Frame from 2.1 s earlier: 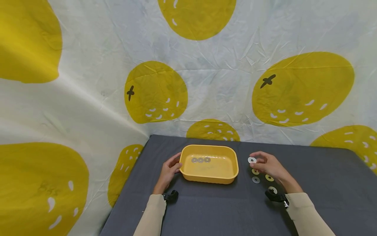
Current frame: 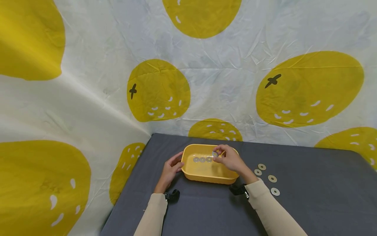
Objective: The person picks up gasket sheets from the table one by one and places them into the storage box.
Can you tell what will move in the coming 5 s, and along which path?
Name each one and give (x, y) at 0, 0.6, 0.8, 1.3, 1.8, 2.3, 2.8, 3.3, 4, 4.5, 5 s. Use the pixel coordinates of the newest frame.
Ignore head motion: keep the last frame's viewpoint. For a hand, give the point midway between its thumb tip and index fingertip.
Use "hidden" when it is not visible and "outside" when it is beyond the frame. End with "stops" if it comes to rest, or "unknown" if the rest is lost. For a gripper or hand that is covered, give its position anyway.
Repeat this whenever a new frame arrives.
silver ring gasket: (215, 154) (204, 158) (199, 159) (194, 161) (192, 161) (192, 162) (192, 166) stops
right hand: (217, 156) (205, 159) (201, 161) (196, 163) (193, 164) (193, 164) (193, 163) (206, 153) (269, 164) (276, 178) (276, 180)

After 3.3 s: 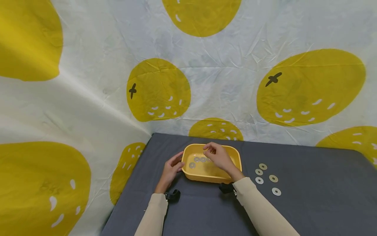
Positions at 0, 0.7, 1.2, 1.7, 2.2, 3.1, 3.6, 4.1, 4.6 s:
silver ring gasket: (273, 178) (273, 178) (273, 178) (273, 177) (274, 177) (275, 175) (275, 171) (273, 169) (269, 167)
right hand: (207, 152) (270, 163) (277, 177) (277, 179) (278, 179) (277, 177) (276, 174) (275, 173) (271, 169)

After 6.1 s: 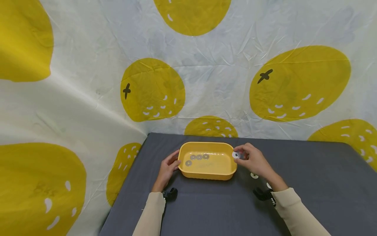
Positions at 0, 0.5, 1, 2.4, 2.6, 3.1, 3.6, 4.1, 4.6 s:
silver ring gasket: (236, 155) (220, 153) (209, 154) (196, 158) (196, 158) (196, 158) (196, 164) stops
right hand: (238, 157) (222, 155) (211, 156) (198, 160) (198, 161) (198, 162) (199, 158) (224, 148) (263, 162)

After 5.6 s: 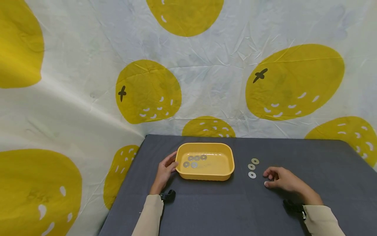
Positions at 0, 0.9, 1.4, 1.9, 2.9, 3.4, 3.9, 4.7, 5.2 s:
silver ring gasket: (268, 184) (268, 181) (268, 177) (264, 169) (262, 164) (260, 162) (247, 157) (222, 153) (214, 154)
right hand: (269, 182) (271, 183) (269, 179) (266, 172) (264, 166) (263, 163) (249, 158) (224, 155) (216, 156)

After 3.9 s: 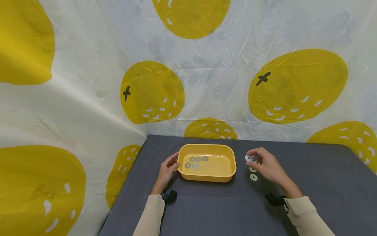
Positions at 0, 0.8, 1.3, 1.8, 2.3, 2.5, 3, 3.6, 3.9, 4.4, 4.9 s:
silver ring gasket: (249, 158) (224, 154) (216, 155) (209, 157) (205, 159) (204, 160) (203, 161) (202, 165) stops
right hand: (251, 160) (226, 156) (218, 157) (212, 159) (207, 162) (207, 163) (205, 164) (205, 164) (208, 156) (248, 151) (263, 165)

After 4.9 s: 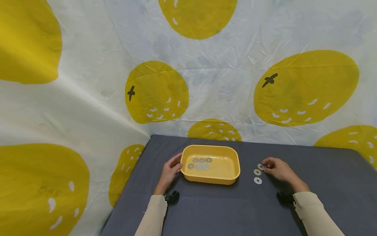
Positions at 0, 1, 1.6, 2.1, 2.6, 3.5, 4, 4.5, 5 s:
silver ring gasket: (261, 167) (262, 166) (263, 166) (264, 166) (265, 163) (253, 155) (242, 151) (235, 150) (226, 153)
right hand: (267, 168) (268, 167) (268, 167) (267, 165) (268, 163) (256, 157) (245, 152) (238, 150) (229, 154)

